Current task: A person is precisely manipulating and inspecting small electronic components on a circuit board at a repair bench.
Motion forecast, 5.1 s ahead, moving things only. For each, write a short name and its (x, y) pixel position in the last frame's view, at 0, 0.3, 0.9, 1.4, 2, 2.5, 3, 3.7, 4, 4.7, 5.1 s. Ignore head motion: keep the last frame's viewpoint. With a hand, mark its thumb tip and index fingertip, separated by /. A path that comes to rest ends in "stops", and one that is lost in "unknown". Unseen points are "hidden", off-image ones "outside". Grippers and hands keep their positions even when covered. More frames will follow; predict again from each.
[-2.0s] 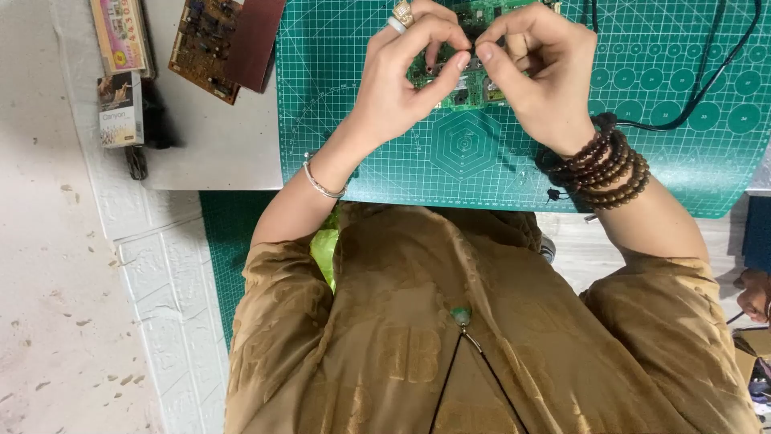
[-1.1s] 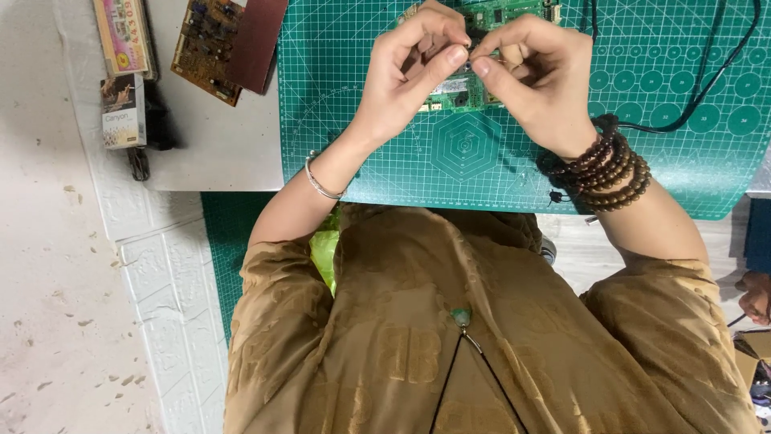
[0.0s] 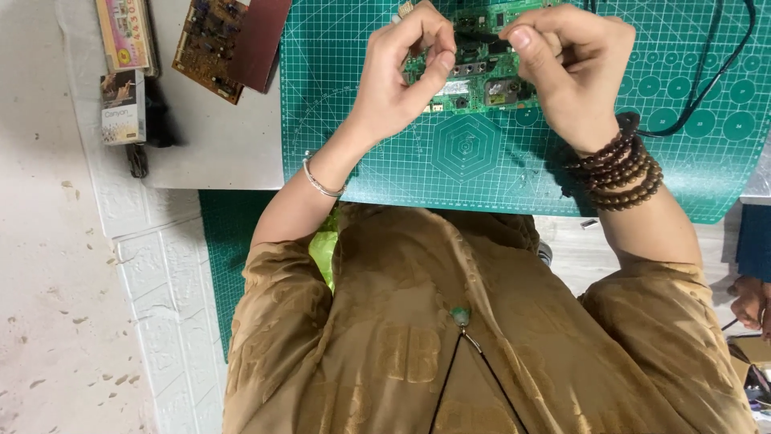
tiny dark electronic component: (505, 34) (491, 33) (476, 40) (472, 46) (471, 48) (464, 63) (487, 37) stops
left hand: (453, 51)/(450, 58) (435, 29)/(430, 51) (371, 23)/(383, 17) (456, 44)/(459, 15) (467, 51)/(465, 47) (446, 56)/(448, 64) (445, 32)/(429, 38) (467, 62)/(428, 56) (436, 130)/(420, 68) (457, 156)/(426, 96) (399, 21)/(394, 39)
right hand: (515, 31)/(502, 36) (496, 32)/(490, 34) (478, 38)/(481, 46) (478, 44)/(475, 46) (473, 49)/(472, 53) (471, 60)/(466, 59) (495, 31)/(488, 35) (484, 42)/(488, 32) stops

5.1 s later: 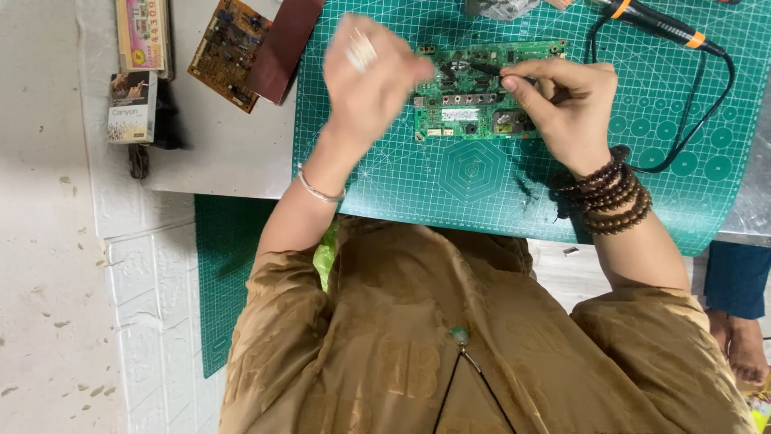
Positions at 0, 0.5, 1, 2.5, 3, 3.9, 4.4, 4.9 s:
left hand: (430, 55)/(421, 70) (403, 58)/(401, 33) (400, 49)/(397, 56) (470, 83)/(481, 66) (478, 83)/(484, 68) (479, 91)/(487, 76) (478, 100)/(489, 86) (478, 97)/(486, 83)

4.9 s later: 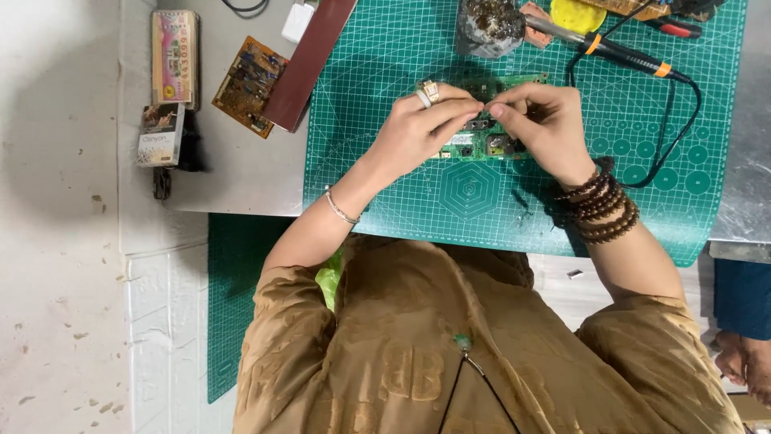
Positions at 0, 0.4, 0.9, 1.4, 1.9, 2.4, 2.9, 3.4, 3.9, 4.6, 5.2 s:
left hand: (473, 119)/(479, 107) (474, 121)/(480, 108) (474, 115)/(478, 107) (475, 115)/(480, 108) (476, 119)/(479, 106) (473, 121)/(477, 107) (475, 113)/(486, 96) (475, 112)/(485, 95) (476, 112)/(484, 103) (482, 104)/(479, 89) (486, 106)/(488, 96)

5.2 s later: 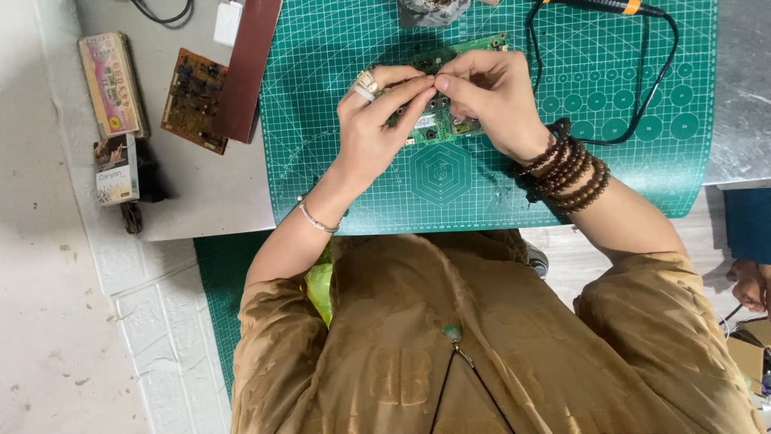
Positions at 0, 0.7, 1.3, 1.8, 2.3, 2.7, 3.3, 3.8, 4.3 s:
tiny dark electronic component: (435, 81) (431, 81) (431, 88) (434, 95) stops
left hand: (431, 89)/(431, 78) (426, 85)/(424, 83) (428, 92)/(426, 89) (430, 101)/(428, 94) (432, 104)/(429, 98) (429, 104)/(426, 99) (428, 106)/(425, 101) (426, 106)/(426, 100) (423, 102)/(423, 95)
right hand: (437, 79)/(436, 86) (437, 80)/(428, 85) (432, 90)/(431, 93) (435, 95)/(434, 100) (437, 100)/(436, 104) (436, 101)/(435, 103) (441, 100)/(444, 104) (444, 103)/(445, 104) (440, 101)/(437, 96)

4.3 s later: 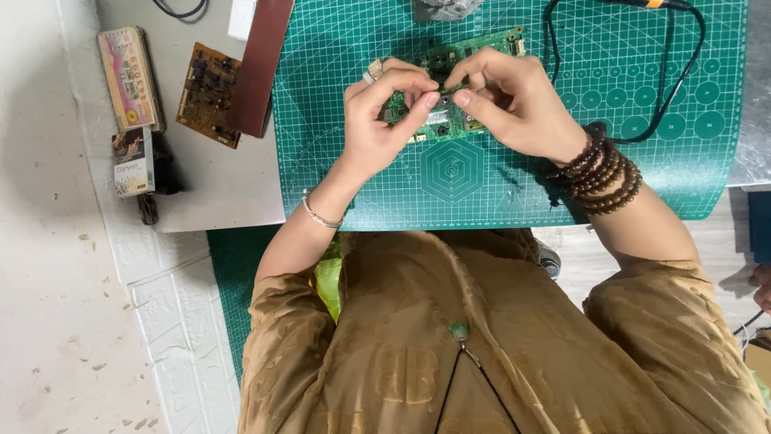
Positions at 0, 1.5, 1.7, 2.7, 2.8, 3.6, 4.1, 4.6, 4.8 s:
left hand: (435, 96)/(435, 88) (443, 102)/(442, 95) (442, 103)/(442, 96) (442, 95)/(442, 89) (445, 95)/(442, 88) (444, 96)/(444, 87) (444, 97)/(444, 89) (446, 100)/(448, 92) (448, 101)/(450, 90)

